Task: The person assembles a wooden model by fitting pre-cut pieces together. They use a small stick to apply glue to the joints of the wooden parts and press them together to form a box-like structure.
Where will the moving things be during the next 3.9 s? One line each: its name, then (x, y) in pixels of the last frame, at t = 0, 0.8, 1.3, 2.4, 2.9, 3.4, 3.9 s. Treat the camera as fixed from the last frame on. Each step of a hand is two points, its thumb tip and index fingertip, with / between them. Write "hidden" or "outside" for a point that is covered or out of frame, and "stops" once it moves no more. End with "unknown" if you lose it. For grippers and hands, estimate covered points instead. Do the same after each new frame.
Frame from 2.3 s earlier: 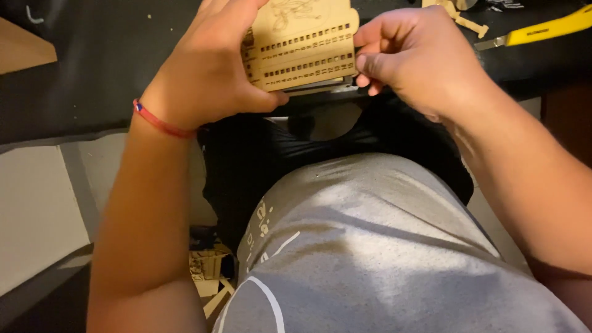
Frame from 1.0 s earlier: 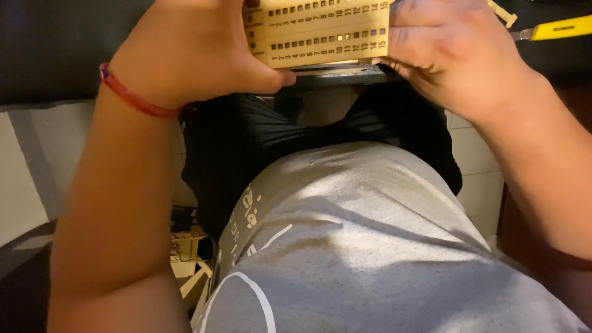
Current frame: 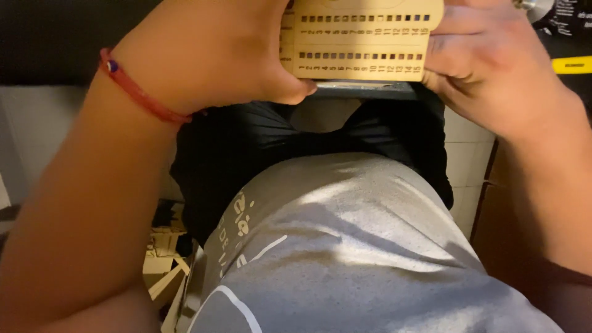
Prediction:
wooden box with engraved hinged lid: (356, 32) (336, 13) (354, 1) (472, 272) outside outside outside
left hand: (297, 88)/(303, 14) (298, 76)/outside (324, 105)/outside (461, 295)/(436, 299) outside outside outside
right hand: (408, 60)/(390, 55) (382, 55)/(392, 65) (422, 119)/(457, 58) (546, 290)/(575, 269) (489, 329)/(483, 323) outside outside

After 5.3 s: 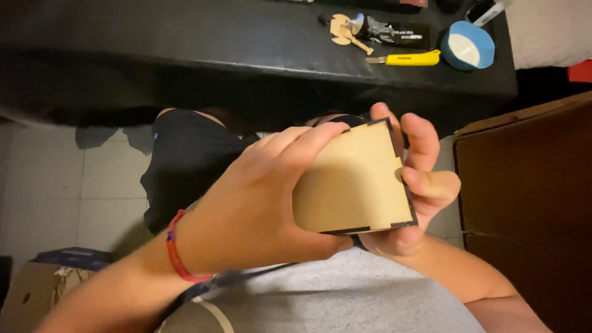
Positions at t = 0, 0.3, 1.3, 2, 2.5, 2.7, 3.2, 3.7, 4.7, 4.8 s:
wooden box with engraved hinged lid: (347, 180) (343, 186) (261, 146) (278, 137) (282, 131) (284, 138) (318, 140) (332, 160) (341, 111) (341, 134)
left hand: (338, 238)/(346, 128) (340, 241)/(344, 130) (246, 162)/(268, 110) (250, 149)/(298, 119) (230, 118)/(296, 104) (246, 123)/(300, 106) (289, 166)/(319, 107) (327, 137)/(347, 116) (312, 62)/(330, 30) (309, 103)/(317, 39)
right hand: (410, 231)/(407, 188) (413, 238)/(403, 200) (368, 193)/(337, 164) (308, 188)/(305, 127) (299, 193)/(306, 150) (306, 197)/(304, 157) (351, 150)/(348, 88) (357, 136)/(320, 78) (383, 154)/(343, 87) (404, 153)/(337, 104)

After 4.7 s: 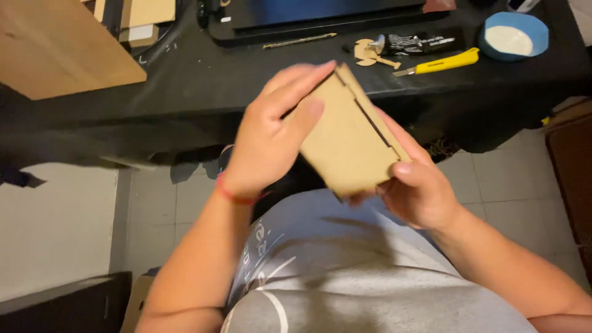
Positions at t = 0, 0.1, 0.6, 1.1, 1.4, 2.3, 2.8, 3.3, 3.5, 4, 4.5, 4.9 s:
wooden box with engraved hinged lid: (350, 134) (352, 154) (361, 182) (350, 163) (361, 150) (362, 161) (365, 171) (349, 130) (363, 142) (365, 158) (370, 173) (356, 166)
left hand: (314, 103)/(330, 73) (315, 134)/(322, 81) (339, 179)/(333, 123) (351, 209)/(334, 118) (365, 169)/(368, 111) (363, 139)/(381, 141) (373, 143)/(384, 120) (321, 99)/(319, 82) (333, 132)/(326, 126) (344, 211)/(338, 127) (354, 223)/(341, 131) (343, 217)/(336, 140)
right hand: (389, 167)/(358, 111) (409, 165)/(353, 127) (379, 159)/(363, 142) (363, 209)/(360, 126) (356, 189)/(365, 114) (359, 179)/(353, 123) (364, 164)/(337, 123) (379, 163)/(363, 124) (409, 165)/(383, 140) (392, 213)/(425, 94) (391, 227)/(425, 114) (376, 214)/(369, 139)

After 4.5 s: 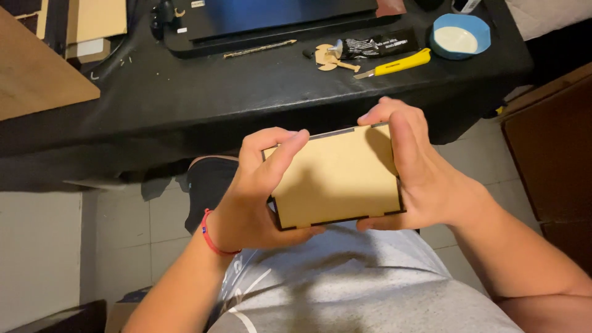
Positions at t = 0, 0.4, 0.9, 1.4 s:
wooden box with engraved hinged lid: (335, 178) (322, 171) (308, 148) (296, 106)
left hand: (325, 228)/(303, 137) (315, 222)/(299, 147) (302, 191)/(290, 119) (308, 140)/(292, 81)
right hand: (360, 229)/(380, 117) (346, 216)/(332, 143) (324, 192)/(308, 124) (298, 128)/(297, 92)

